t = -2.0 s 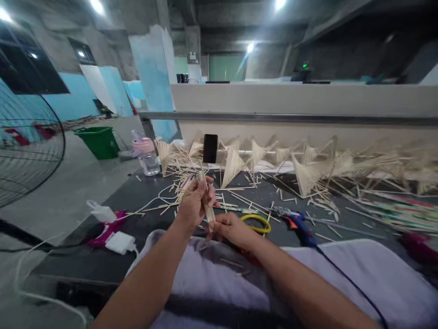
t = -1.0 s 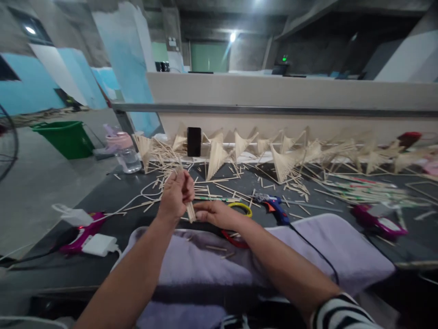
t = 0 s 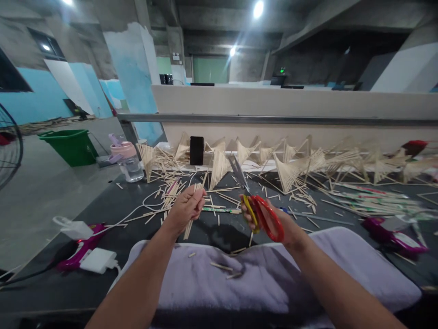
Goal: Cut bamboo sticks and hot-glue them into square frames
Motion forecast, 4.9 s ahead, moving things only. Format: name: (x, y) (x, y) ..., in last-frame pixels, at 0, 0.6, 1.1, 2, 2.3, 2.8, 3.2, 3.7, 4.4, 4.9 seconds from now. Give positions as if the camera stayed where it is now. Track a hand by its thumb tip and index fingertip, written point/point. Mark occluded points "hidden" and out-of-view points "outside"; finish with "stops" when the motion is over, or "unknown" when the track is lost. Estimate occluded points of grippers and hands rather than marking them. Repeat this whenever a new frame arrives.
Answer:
bundle of bamboo sticks: (192, 212) (196, 214) (198, 219) (194, 220) (194, 220) (191, 220) (191, 223) stops
scissors with red and yellow handles: (253, 204) (247, 213) (242, 220) (239, 218) (238, 218) (237, 219) (237, 223) (237, 225) (238, 231) (237, 227)
left hand: (203, 190)/(205, 196) (208, 194)/(211, 199) (214, 200)/(217, 204) (212, 200)/(216, 204) (212, 201)/(216, 205) (211, 202)/(215, 207) (212, 203)/(215, 209) (216, 207)/(217, 212) (218, 209)/(220, 213) (215, 207)/(217, 209)

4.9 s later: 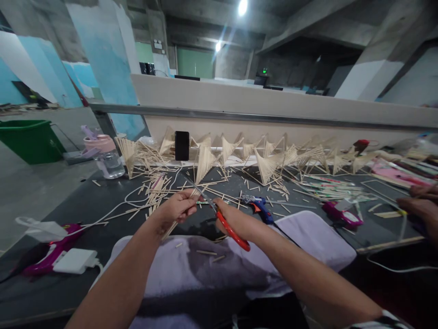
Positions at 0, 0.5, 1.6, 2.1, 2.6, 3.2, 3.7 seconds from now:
left hand: (200, 198)/(202, 201) (199, 196)/(201, 200) (198, 196)/(202, 200) (195, 196)/(198, 201) (195, 204)/(193, 214) (202, 204)/(191, 218) (202, 207)/(202, 217)
right hand: (217, 220)/(210, 211) (220, 220)/(211, 212) (214, 224)/(207, 215) (228, 219)/(218, 212) (226, 213)/(214, 202) (223, 219)/(215, 206) (223, 220)/(213, 204)

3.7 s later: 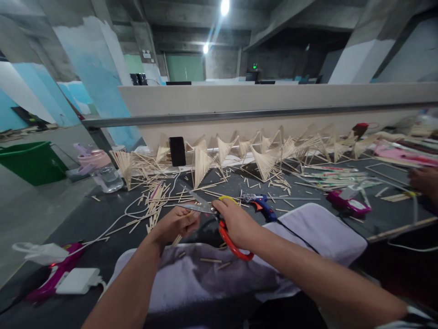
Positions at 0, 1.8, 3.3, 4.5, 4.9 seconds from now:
bundle of bamboo sticks: (181, 232) (196, 221) (187, 218) (191, 215) (190, 214)
scissors with red and yellow handles: (222, 218) (252, 205) (223, 219) (221, 216) (220, 214)
left hand: (200, 213)/(202, 223) (202, 228)/(208, 225) (205, 208)/(203, 217) (205, 204)/(202, 213) (204, 204)/(202, 211)
right hand: (223, 224)/(212, 208) (249, 213)/(240, 197) (227, 225)/(216, 208) (224, 217)/(216, 206) (224, 217)/(215, 207)

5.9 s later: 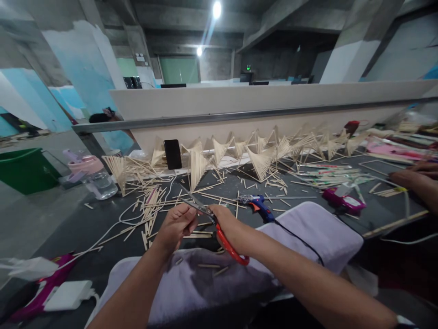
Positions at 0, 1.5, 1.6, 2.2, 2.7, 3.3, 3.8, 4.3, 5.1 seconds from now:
bundle of bamboo sticks: (184, 222) (186, 223) (185, 224) (183, 218) (196, 231) (188, 204) (195, 199) (185, 198) (211, 200)
scissors with red and yellow handles: hidden (221, 223) (219, 224) (231, 221) (240, 225) (232, 224) (214, 235) (204, 238) (204, 238)
left hand: (195, 209)/(196, 219) (198, 211)/(196, 223) (198, 211)/(198, 221) (197, 209)/(198, 215) (191, 237)/(199, 229) (195, 201)/(199, 203) (200, 200)/(200, 198) (195, 204)/(196, 207) (180, 200)/(182, 200)

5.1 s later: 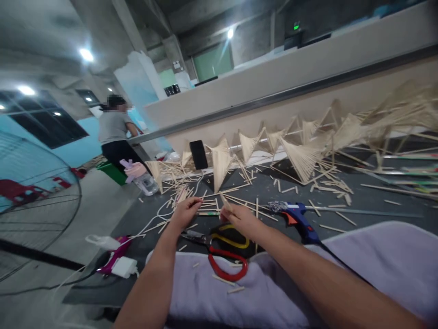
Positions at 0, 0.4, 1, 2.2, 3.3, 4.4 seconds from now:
bundle of bamboo sticks: (226, 207) (235, 200) (235, 210) (227, 225) (236, 202) (216, 225)
left hand: (199, 203)/(202, 202) (195, 208)/(200, 207) (206, 210)/(212, 205) (221, 211)/(227, 209) (232, 230)/(229, 231) (218, 211)/(226, 216)
right hand: (221, 211)/(223, 220) (228, 203)/(226, 209) (226, 203)/(223, 210) (221, 226)/(218, 231) (231, 197)/(228, 198) (213, 233)/(212, 240)

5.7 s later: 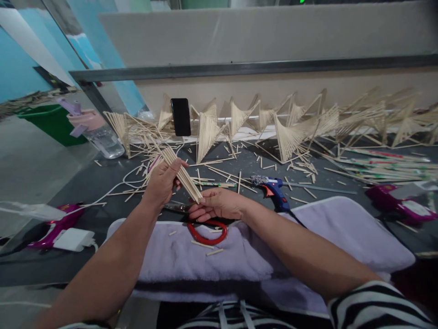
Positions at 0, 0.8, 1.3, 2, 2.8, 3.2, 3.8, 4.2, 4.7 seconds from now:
bundle of bamboo sticks: (183, 175) (188, 178) (186, 180) (184, 181) (194, 169) (194, 174) (196, 172) (195, 174) (200, 178)
left hand: (181, 160)/(187, 167) (187, 166)/(190, 172) (186, 165)/(191, 167) (181, 163)/(184, 166) (198, 151)/(198, 154) (196, 158)/(195, 160) (198, 156)/(200, 160) (200, 158)/(200, 160) (205, 162)/(207, 167)
right hand: (198, 200)/(195, 203) (197, 209)/(193, 211) (195, 212)/(193, 217) (197, 210)/(203, 211) (201, 199)/(205, 205) (203, 204)/(205, 204) (202, 202)/(208, 206) (206, 198)/(200, 206) (202, 202)/(196, 204)

